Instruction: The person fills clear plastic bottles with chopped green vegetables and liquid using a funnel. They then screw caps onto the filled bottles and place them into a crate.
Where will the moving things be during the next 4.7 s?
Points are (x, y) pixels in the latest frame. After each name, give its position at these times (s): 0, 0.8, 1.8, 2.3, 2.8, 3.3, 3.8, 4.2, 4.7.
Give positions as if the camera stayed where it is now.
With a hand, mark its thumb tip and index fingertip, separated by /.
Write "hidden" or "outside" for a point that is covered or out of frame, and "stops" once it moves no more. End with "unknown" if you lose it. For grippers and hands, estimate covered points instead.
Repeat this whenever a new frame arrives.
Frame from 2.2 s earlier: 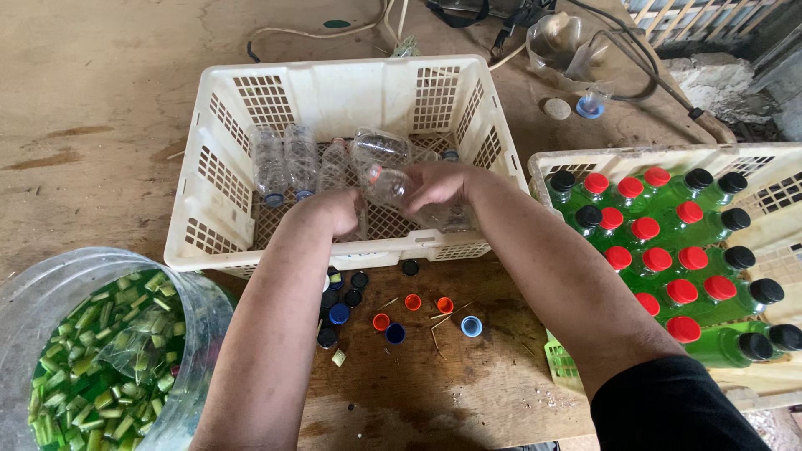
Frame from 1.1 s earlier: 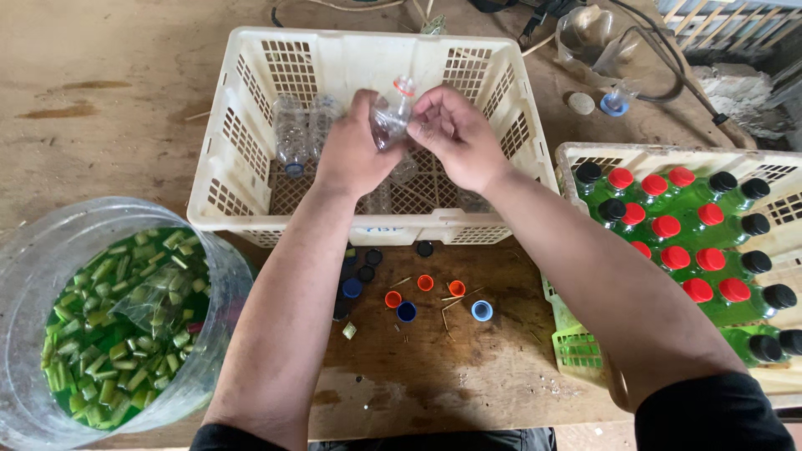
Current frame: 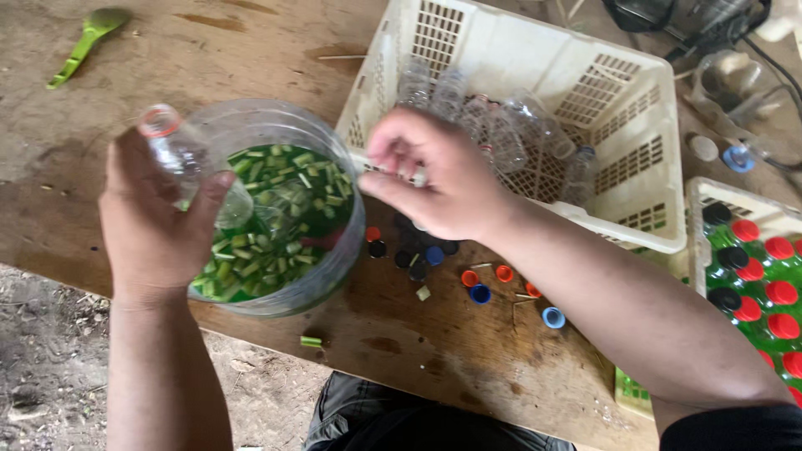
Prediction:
clear plastic bottle with orange neck ring: (197, 169) (193, 172) (209, 179) (214, 185) (190, 181) (192, 176) (185, 176) stops
maroon funnel: (326, 239) (326, 239) (245, 144) (193, 159) (141, 108) (156, 106) (137, 103) (125, 101) (129, 99)
clear plastic scoop cup: (283, 208) (283, 208) hidden hidden hidden hidden (287, 235) (278, 210) (270, 204)
left hand: (220, 171)/(165, 134) (226, 187)/(165, 143) (235, 193)/(184, 148) (245, 199)/(202, 144) (223, 182)/(159, 140) (223, 185)/(158, 129) (217, 180)/(143, 128) stops
right hand: (367, 178)/(376, 165) (318, 235)/(297, 197) (256, 175)/(262, 135) (188, 214)/(172, 139) (297, 199)/(277, 169) (324, 219)/(292, 201) (322, 236)/(264, 216) (315, 227)/(250, 189) (298, 236)/(250, 170)

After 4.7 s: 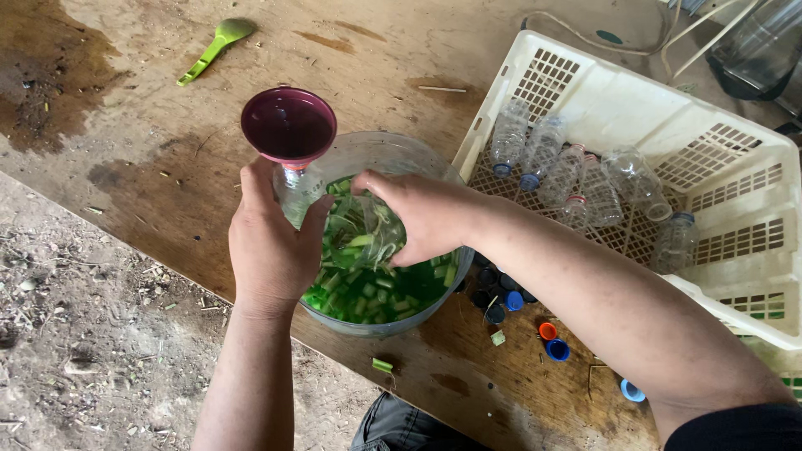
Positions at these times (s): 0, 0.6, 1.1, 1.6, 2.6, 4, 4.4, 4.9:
clear plastic bottle with orange neck ring: (298, 197) (312, 204) (333, 233) (329, 234) (327, 225) stops
maroon funnel: (289, 128) (295, 140) (320, 169) (329, 164) (309, 158) (305, 158) (306, 156) (307, 151)
clear plastic scoop cup: (367, 231) (394, 163) (390, 126) (398, 124) (408, 162) (383, 198) stops
left hand: (328, 200)/(274, 151) (328, 207)/(292, 152) (348, 241)/(327, 154) (342, 240)/(324, 175) (338, 229)/(308, 167) (332, 228)/(299, 172) (335, 226)/(305, 174) (340, 225)/(305, 169)
right hand: (389, 267)/(354, 194) (412, 215)/(407, 125) (428, 178)/(419, 71) (434, 177)/(429, 68) (396, 222)/(421, 126) (378, 245)/(410, 158) stops

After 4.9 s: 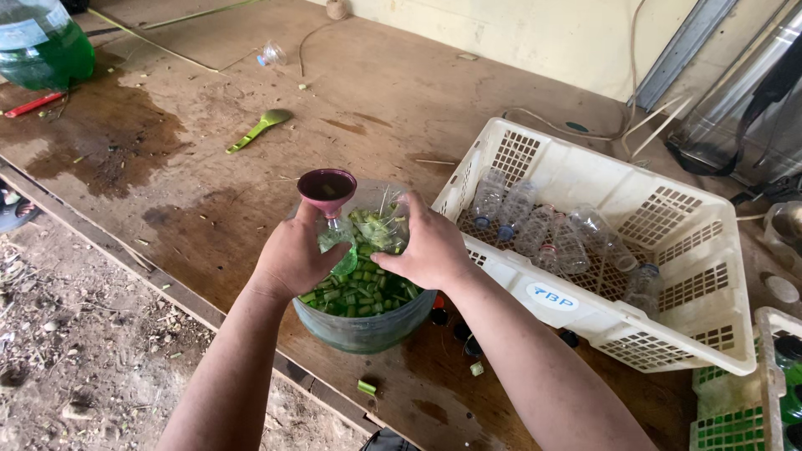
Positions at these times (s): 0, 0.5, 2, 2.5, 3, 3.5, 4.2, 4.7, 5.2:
maroon funnel: (327, 189) (328, 193) (337, 202) (339, 203) (337, 201) (333, 201) stops
clear plastic scoop cup: (381, 225) (383, 227) (378, 176) (374, 175) (392, 185) (389, 222) stops
right hand: (375, 263)/(404, 199) (376, 262)/(406, 198) (399, 204)/(381, 126) (402, 194)/(375, 129) (382, 218)/(405, 151) (375, 249)/(405, 195) (375, 245)/(412, 191) stops

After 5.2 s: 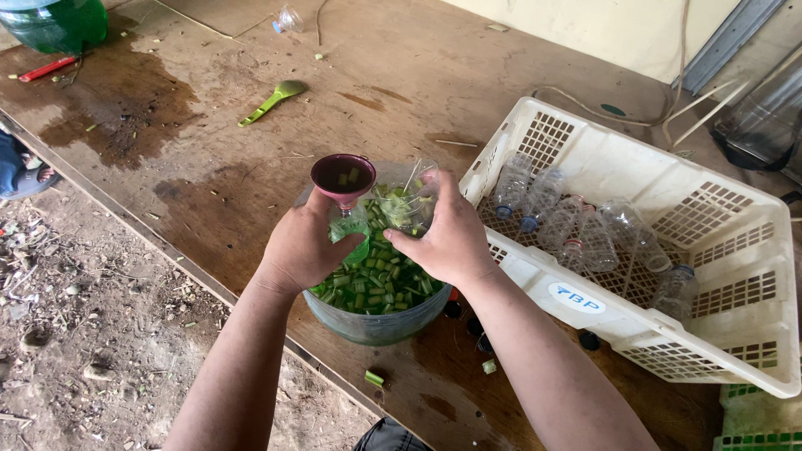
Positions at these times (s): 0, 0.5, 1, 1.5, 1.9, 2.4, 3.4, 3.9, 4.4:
clear plastic scoop cup: (405, 207) (403, 206) (402, 207) (403, 207) (413, 201) (397, 160) (383, 152) (388, 152) (417, 193)
right hand: (388, 234)/(429, 176) (389, 234)/(430, 176) (388, 235)/(427, 177) (388, 236)/(427, 178) (391, 227)/(430, 172) (420, 179)/(410, 109) (417, 138)/(373, 115) (419, 136)/(377, 109) (390, 222)/(423, 162)

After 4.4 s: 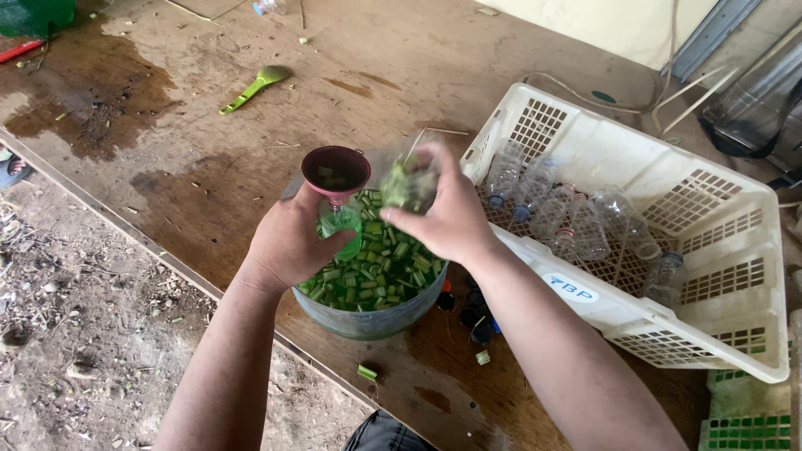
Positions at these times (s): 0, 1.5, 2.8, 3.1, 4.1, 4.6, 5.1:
clear plastic scoop cup: (410, 184) (403, 187) (412, 181) (401, 151) (378, 142) (407, 199) (376, 267)
left hand: (349, 235)/(334, 188) (350, 228)/(327, 182) (350, 229)/(332, 187) (351, 233)/(337, 186) (350, 239)/(336, 181) (347, 226)/(324, 176) (346, 224)/(322, 173)
right hand: (383, 214)/(416, 152) (384, 215)/(425, 156) (384, 211)/(427, 157) (396, 179)/(419, 109) (409, 123)/(362, 101) (433, 215)/(398, 152) (401, 252)/(365, 248)

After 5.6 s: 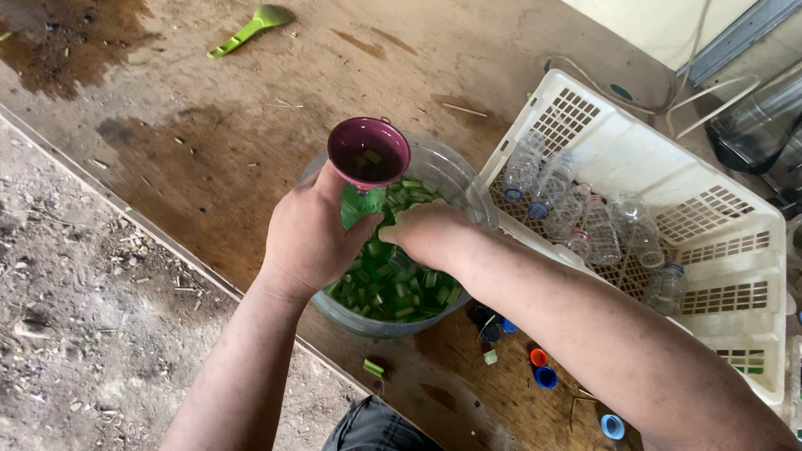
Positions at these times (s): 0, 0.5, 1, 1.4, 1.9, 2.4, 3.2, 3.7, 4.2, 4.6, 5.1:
clear plastic bottle with orange neck ring: (362, 209) (358, 208) (356, 206) (357, 210) (357, 211) (358, 213) (363, 216) (363, 222) (361, 227) (363, 220) (367, 224)
clear plastic scoop cup: (403, 261) (394, 259) (426, 237) (448, 157) (445, 135) (448, 134) (412, 247) (417, 283) (405, 290) stops
left hand: (375, 220)/(351, 152) (372, 218)/(347, 154) (372, 218)/(347, 155) (372, 218)/(351, 156) (372, 222)/(350, 157) (373, 224)/(354, 159) (377, 222)/(356, 168) (377, 229)/(357, 173) (377, 229)/(357, 172) (377, 226)/(354, 159) (383, 229)/(358, 166)
right hand: (400, 241)/(394, 238) (428, 268)/(372, 239) (445, 276)/(414, 213) (456, 201)/(460, 127) (463, 175)/(464, 100) (457, 180)/(469, 105) (427, 288)/(423, 220) (415, 297)/(413, 225) (367, 202)/(397, 98) (355, 194)/(387, 95) (357, 185)/(395, 90)

